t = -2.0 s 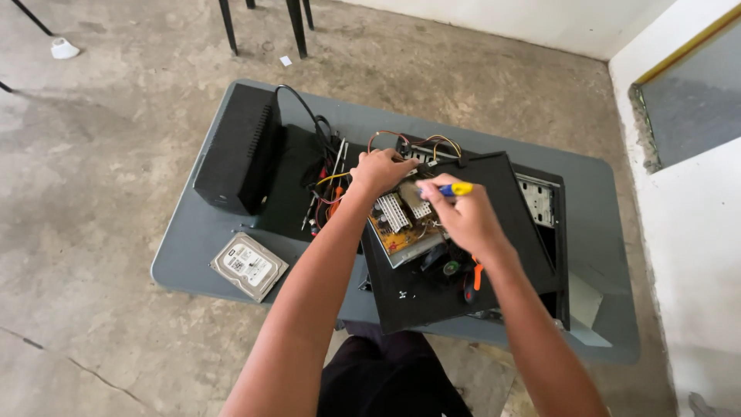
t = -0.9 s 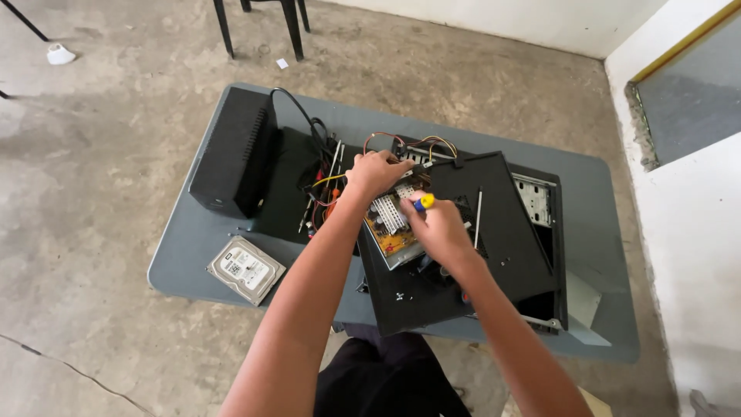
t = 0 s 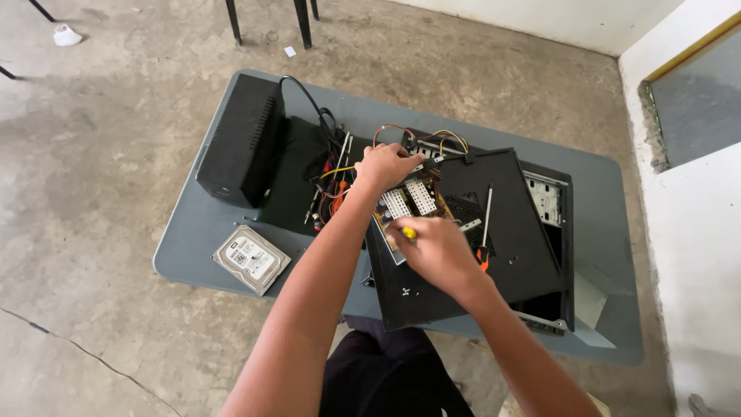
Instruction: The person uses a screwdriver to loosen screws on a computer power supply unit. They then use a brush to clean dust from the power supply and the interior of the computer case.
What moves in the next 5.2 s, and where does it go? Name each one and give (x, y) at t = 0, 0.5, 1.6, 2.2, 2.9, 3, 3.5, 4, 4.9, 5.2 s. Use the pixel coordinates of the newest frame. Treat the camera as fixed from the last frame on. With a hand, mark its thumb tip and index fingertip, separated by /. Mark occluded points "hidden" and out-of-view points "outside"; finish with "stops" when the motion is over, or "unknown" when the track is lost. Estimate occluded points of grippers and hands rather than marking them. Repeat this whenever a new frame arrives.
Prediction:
blue and yellow paintbrush: (404, 234) (396, 239) (394, 230) (389, 223) (446, 224) (506, 217) (483, 215) (474, 195) (455, 244) (446, 235)
left hand: (425, 154)/(407, 157) (424, 154)/(407, 156) (426, 156)/(407, 158) (425, 156)/(408, 158) (440, 157)/(412, 148) (443, 174)/(425, 146) (422, 162)/(417, 154) (404, 179)/(393, 160) (404, 175)/(409, 168) (412, 179)/(410, 173)
right hand: (392, 232)/(388, 231) (387, 238)/(381, 238) (390, 237)/(395, 241) (393, 231)/(403, 236) (432, 221)/(428, 233) (497, 198)/(466, 211) (459, 219)/(486, 229) (457, 204)/(470, 196) (448, 271)/(451, 246) (444, 254)/(446, 234)

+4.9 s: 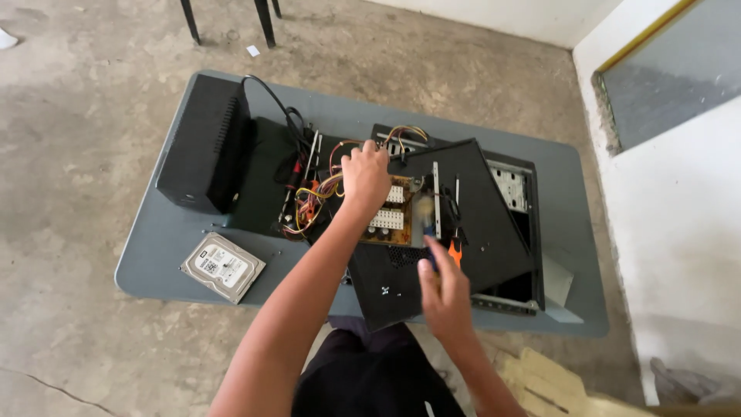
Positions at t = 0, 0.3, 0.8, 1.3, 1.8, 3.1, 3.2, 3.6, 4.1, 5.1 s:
blue and yellow paintbrush: (430, 235) (421, 227) (424, 238) (429, 235) (422, 253) (395, 262) (406, 262) (424, 256) (418, 254) (431, 209)
left hand: (376, 170)/(380, 163) (384, 174)/(382, 168) (382, 173)/(381, 168) (382, 173)/(381, 169) (382, 170)/(382, 166) (374, 167)/(388, 164) (374, 168)/(388, 164) (375, 165)/(387, 166) (380, 168)/(384, 169) (371, 145)/(380, 145)
right hand: (424, 263)/(426, 238) (419, 246)/(420, 226) (426, 267)/(426, 245) (431, 265)/(428, 244) (432, 271)/(421, 265) (415, 282)/(403, 264) (424, 291)/(414, 269) (429, 281)/(427, 261) (428, 277)/(420, 260) (436, 207)/(432, 208)

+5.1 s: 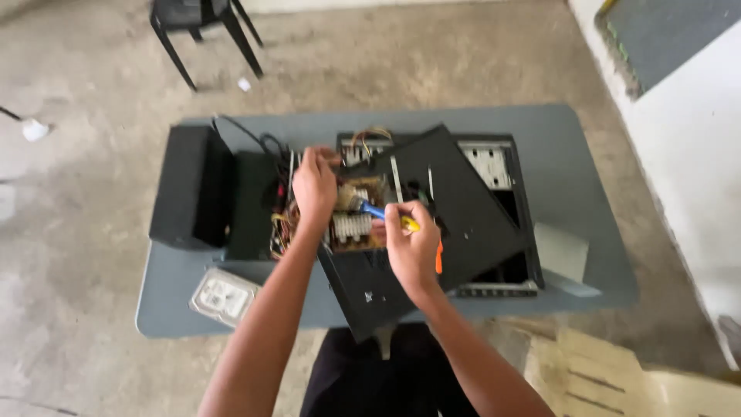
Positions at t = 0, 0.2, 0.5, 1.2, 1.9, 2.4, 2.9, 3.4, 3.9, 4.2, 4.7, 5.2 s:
blue and yellow paintbrush: (377, 212) (360, 204) (363, 234) (397, 146) (375, 148) (375, 141) (374, 147) (371, 155) (380, 160) (372, 169) (382, 171) (419, 206)
left hand: (320, 159)/(331, 157) (323, 160)/(334, 153) (319, 158)/(332, 152) (336, 166)/(338, 162) (333, 162)/(333, 162) (337, 162)/(337, 163) (334, 164)/(338, 164) (327, 156)/(324, 152) (324, 153)/(324, 153) (327, 153)/(328, 155) (338, 164)/(335, 167) (343, 171)/(340, 169)
right hand: (380, 210)/(380, 211) (365, 203)/(355, 199) (373, 228)/(360, 229) (391, 143)/(392, 140) (367, 150)/(382, 161) (370, 144)/(379, 150) (371, 146)/(374, 146) (365, 151)/(363, 149) (373, 158)/(369, 153) (363, 161)/(361, 163) (375, 172)/(374, 170) (411, 189)/(412, 208)

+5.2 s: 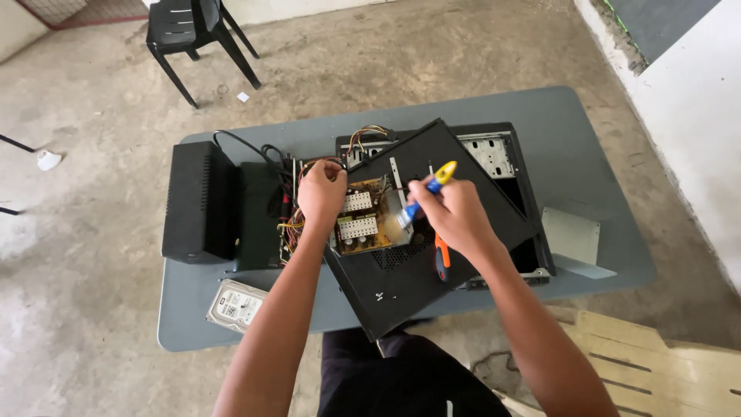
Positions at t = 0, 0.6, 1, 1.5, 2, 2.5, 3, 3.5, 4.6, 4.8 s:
blue and yellow paintbrush: (419, 203) (427, 218) (423, 216) (395, 213) (393, 226) (400, 244) (399, 262) (389, 236) (384, 242) (380, 220)
right hand: (410, 187)/(413, 206) (425, 218)/(420, 219) (421, 221)/(414, 217) (387, 213)/(386, 209) (388, 235)/(396, 236) (402, 247)/(394, 244) (405, 266)/(397, 265) (392, 238)/(392, 238) (390, 252)/(390, 248) (379, 229)/(370, 222)

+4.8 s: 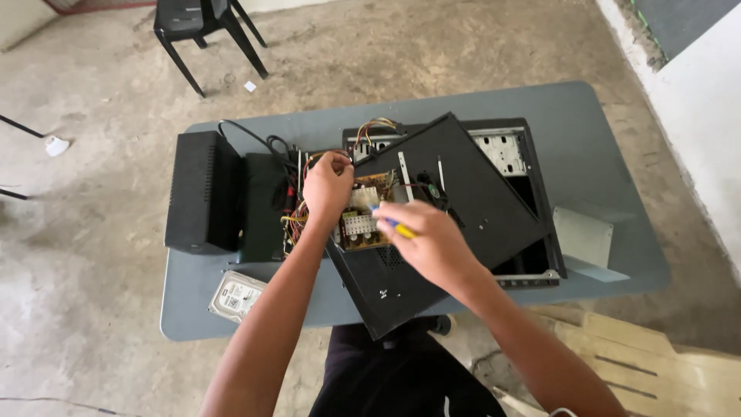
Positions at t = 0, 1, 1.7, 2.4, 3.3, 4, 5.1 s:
blue and yellow paintbrush: (384, 218) (370, 286) (383, 278) (383, 254) (382, 260) (394, 231) (408, 213)
left hand: (349, 170)/(349, 167) (351, 170)/(350, 167) (350, 170)/(349, 167) (351, 162)/(349, 166) (338, 156)/(347, 167) (329, 147)/(343, 162) (332, 150)/(344, 164)
right hand: (384, 227)/(374, 220) (372, 299)/(366, 295) (376, 293)/(375, 287) (375, 261)/(369, 256) (375, 261)/(369, 260) (386, 222)/(381, 227) (407, 206)/(403, 209)

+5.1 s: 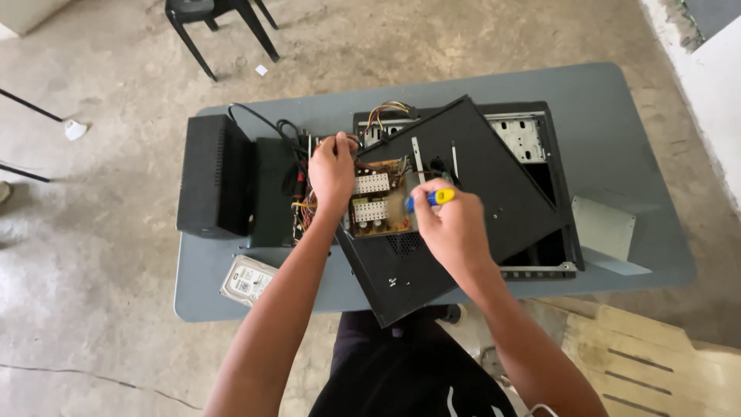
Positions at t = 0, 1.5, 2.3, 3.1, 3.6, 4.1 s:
blue and yellow paintbrush: (420, 202) (395, 259) (388, 179) (390, 142) (389, 140) (401, 137)
left hand: (342, 135)/(355, 150) (343, 136)/(357, 151) (333, 130)/(349, 142) (341, 143)/(340, 138) (333, 145)/(341, 137) (329, 146)/(328, 160)
right hand: (420, 195)/(416, 197) (390, 270)/(383, 267) (381, 173)/(380, 176) (384, 149)/(393, 153) (386, 130)/(392, 145) (399, 134)/(398, 133)

